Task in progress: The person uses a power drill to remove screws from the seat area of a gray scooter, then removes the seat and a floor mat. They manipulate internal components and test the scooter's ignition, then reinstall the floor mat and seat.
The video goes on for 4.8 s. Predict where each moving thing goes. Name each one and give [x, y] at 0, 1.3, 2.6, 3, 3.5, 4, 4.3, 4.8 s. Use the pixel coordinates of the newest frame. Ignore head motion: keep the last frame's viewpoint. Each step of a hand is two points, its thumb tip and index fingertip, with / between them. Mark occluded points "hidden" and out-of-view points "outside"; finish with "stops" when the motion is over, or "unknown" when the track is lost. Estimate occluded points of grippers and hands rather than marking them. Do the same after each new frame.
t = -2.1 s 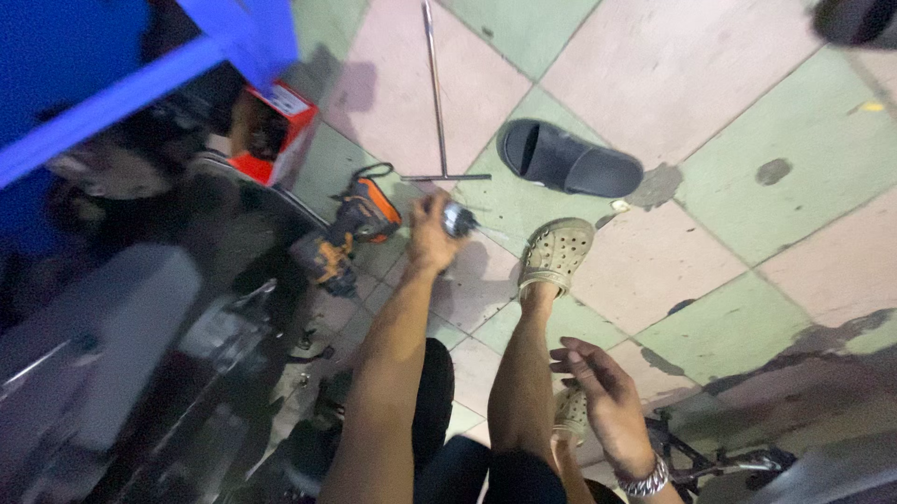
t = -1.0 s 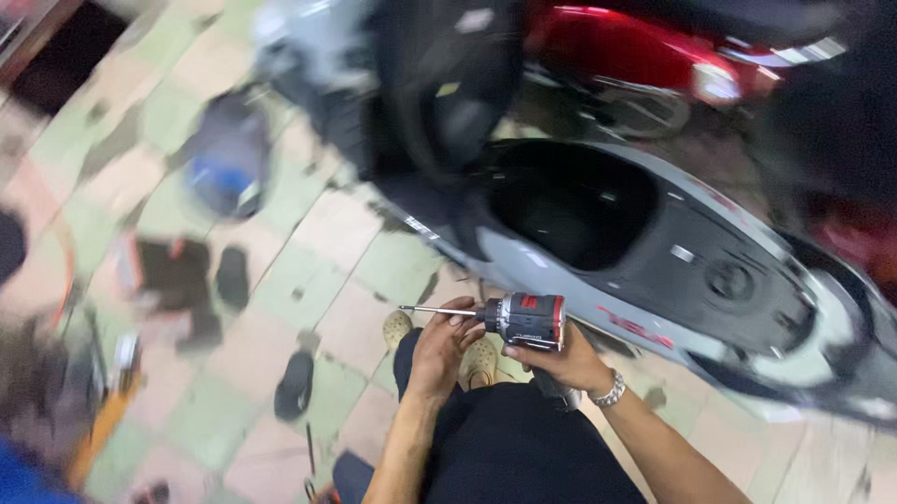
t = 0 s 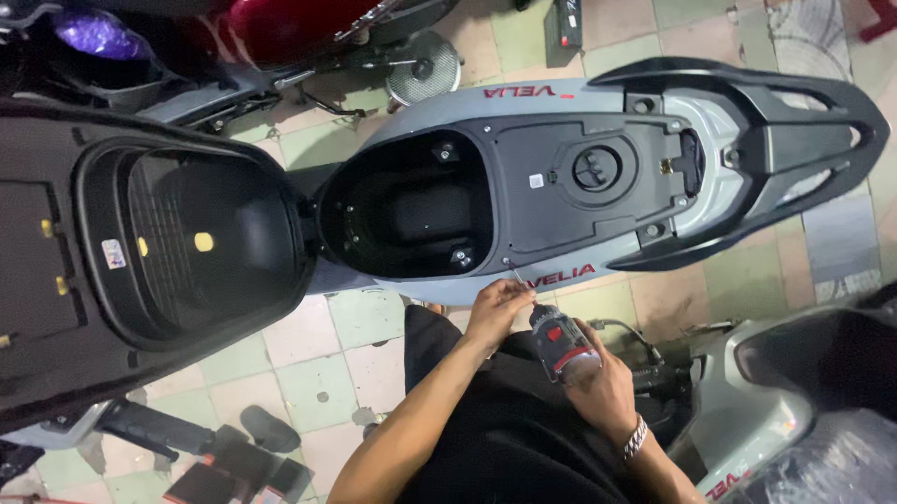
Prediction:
gray and red cordless drill: [563, 346] [509, 302] [644, 323] [637, 350] [629, 356] [630, 271] [652, 263] [696, 276]
left hand: [533, 296]/[530, 294] [501, 276]/[508, 259] [523, 270]/[522, 269] [583, 277]/[569, 259] [597, 279]/[578, 261] [590, 273]/[594, 256] [588, 277]/[596, 261] [594, 270]/[586, 260]
right hand: [565, 380]/[580, 314] [531, 332]/[531, 271] [604, 336]/[629, 326] [605, 355]/[633, 351] [617, 382]/[645, 344] [662, 306]/[651, 256] [668, 302]/[665, 262] [686, 316]/[690, 298]

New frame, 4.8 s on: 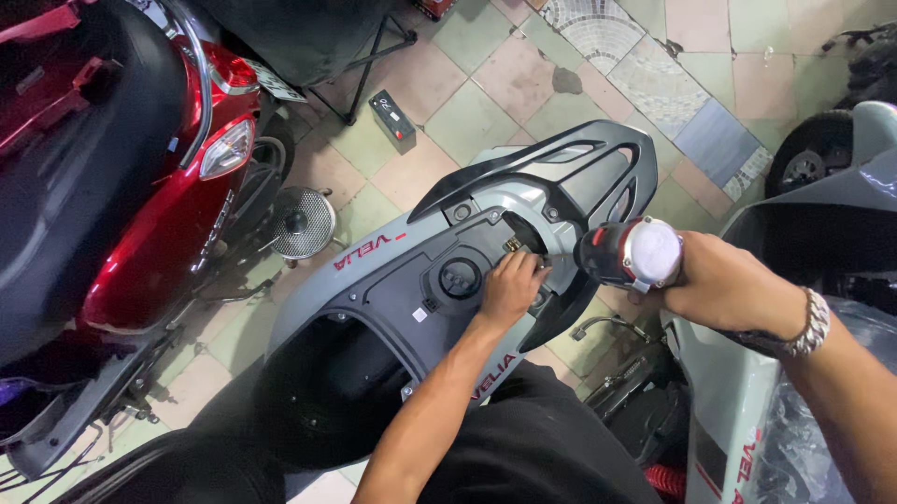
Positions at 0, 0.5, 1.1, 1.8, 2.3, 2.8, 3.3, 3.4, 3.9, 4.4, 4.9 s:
gray and red cordless drill: [634, 253] [600, 236] [601, 229] [532, 228] [535, 223] [443, 311] [355, 380] [348, 388] [332, 397] [319, 414] [274, 362]
left hand: [549, 269]/[537, 263] [522, 239]/[514, 246] [521, 240]/[512, 225] [518, 245]/[507, 227] [509, 236]/[503, 224] [351, 311]/[366, 319] [336, 327]/[336, 314] [338, 327]/[339, 313] [337, 324]/[339, 312] [332, 327]/[336, 317] [332, 323]/[323, 319]
right hand: [646, 299]/[641, 275] [600, 279]/[611, 253] [600, 273]/[606, 250] [569, 245]/[555, 208] [576, 255]/[548, 207] [451, 358]/[433, 320] [379, 403]/[345, 349] [374, 408]/[340, 358] [356, 415]/[327, 364] [348, 421]/[315, 370] [306, 378]/[315, 349]

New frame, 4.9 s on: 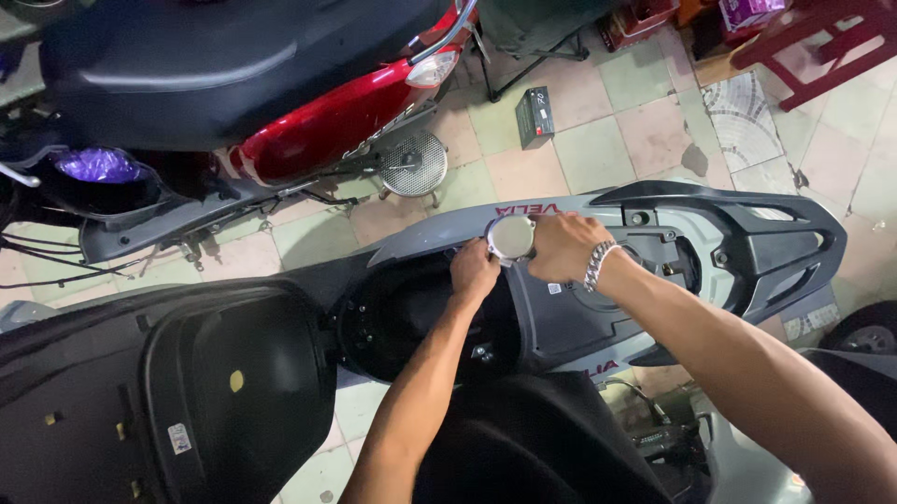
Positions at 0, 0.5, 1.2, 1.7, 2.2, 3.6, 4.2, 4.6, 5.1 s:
gray and red cordless drill: [512, 238] [533, 254] [576, 464] [513, 402] [498, 388] [523, 389] [524, 385] [558, 378] [542, 273]
left hand: [499, 250]/[492, 245] [502, 253]/[503, 233] [534, 226]/[525, 229] [480, 331]/[482, 342] [492, 356]/[491, 359] [484, 355]/[478, 356] [493, 353]/[507, 341] [519, 345]/[523, 338] [473, 294]/[478, 306]
right hand: [540, 261]/[546, 245] [554, 285]/[559, 252] [574, 496]/[593, 432] [511, 430]/[532, 389] [498, 419]/[521, 387] [546, 401]/[541, 367] [551, 401]/[538, 354] [579, 401]/[574, 355] [519, 303]/[522, 291]

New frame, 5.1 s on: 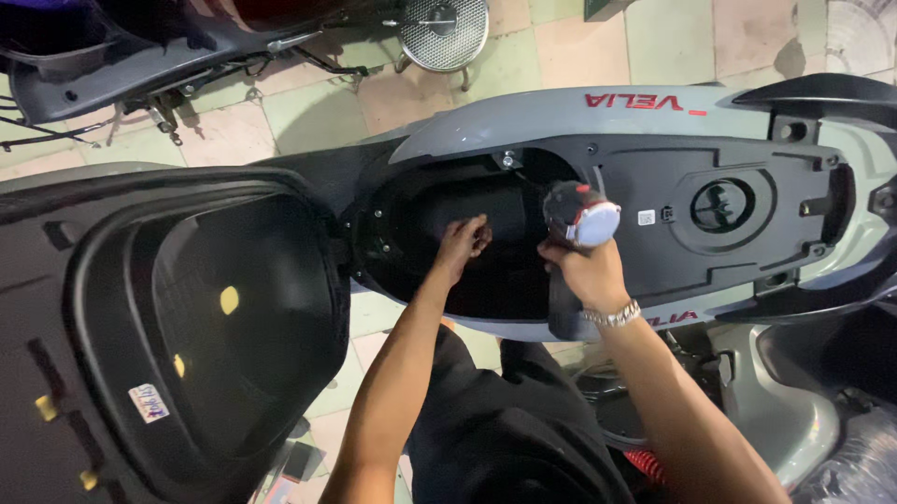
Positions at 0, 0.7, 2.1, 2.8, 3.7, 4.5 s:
gray and red cordless drill: [580, 216] [563, 157] [455, 175] [389, 171] [349, 190] [383, 180]
handful of small metal screws: [478, 238] hidden [430, 218] [417, 230] stops
left hand: [483, 218]/[487, 233] [486, 193]/[490, 201] [416, 208]/[430, 205] [396, 218]/[408, 226] [395, 220]/[405, 219] [400, 221]/[407, 210]
right hand: [543, 250]/[549, 234] [577, 185]/[586, 139] [477, 194]/[463, 173] [403, 195]/[395, 174] [363, 203]/[365, 175] [392, 201]/[385, 170]

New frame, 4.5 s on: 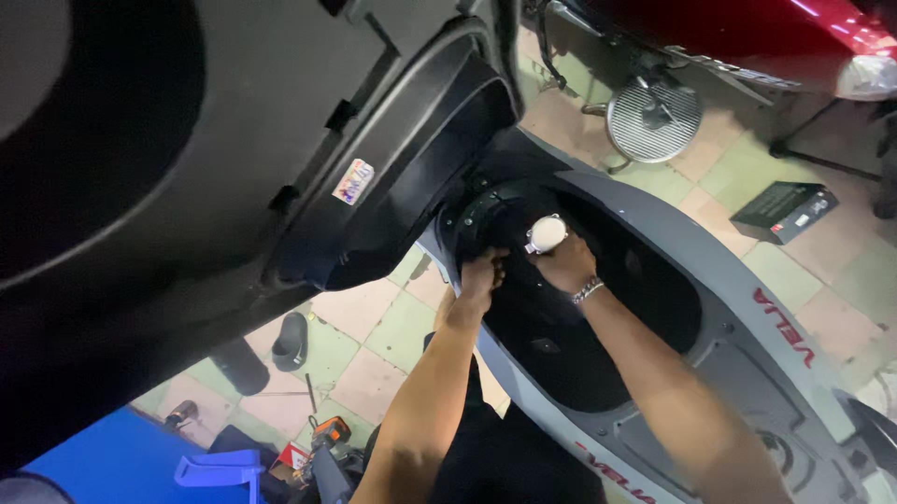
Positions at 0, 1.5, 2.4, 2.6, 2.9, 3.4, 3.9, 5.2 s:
gray and red cordless drill: [542, 234] [546, 277] [505, 287] [504, 285] [481, 276] [478, 263] [491, 287] [490, 288]
left hand: [493, 252]/[508, 255] [493, 257]/[500, 251] [452, 265]/[458, 287] [457, 262]/[460, 284] [453, 262]/[465, 284] [451, 256]/[467, 270] [449, 258]/[462, 279] [459, 265]/[473, 275]
right hand: [528, 255]/[551, 230] [550, 299]/[561, 256] [520, 308]/[527, 263] [519, 305]/[526, 261] [504, 282]/[508, 262] [495, 276]/[507, 261] [516, 303]/[516, 256] [511, 306]/[515, 265]

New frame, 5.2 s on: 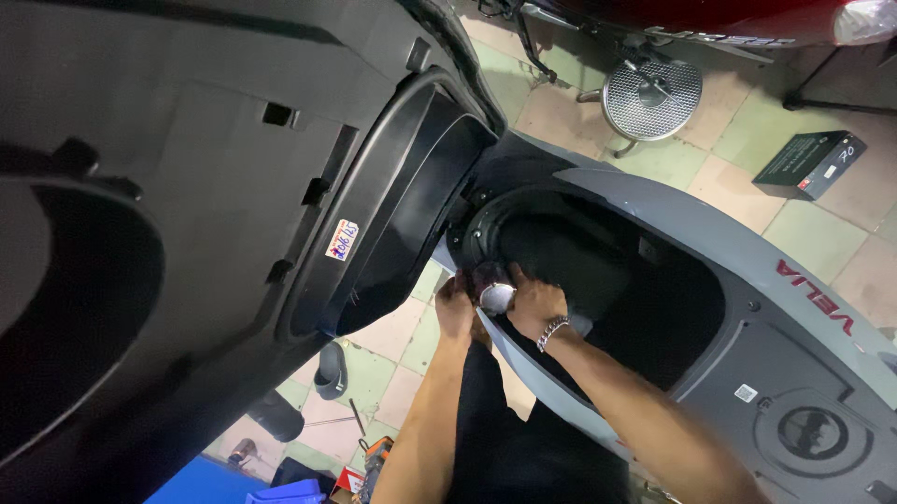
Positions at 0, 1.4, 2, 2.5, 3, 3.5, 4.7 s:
gray and red cordless drill: [492, 290] [537, 347] [487, 326] [474, 326] [467, 326] [408, 273] [546, 240]
left hand: [459, 271]/[475, 279] [467, 261]/[482, 262] [444, 262]/[463, 269] [459, 265]/[465, 267] [461, 266]/[465, 272] [467, 266]/[469, 259] [451, 250]/[455, 259]
right hand: [515, 305]/[513, 263] [556, 374]/[566, 306] [496, 345]/[506, 291] [490, 335]/[492, 293] [490, 345]/[487, 296] [421, 304]/[448, 267] [525, 288]/[537, 265]

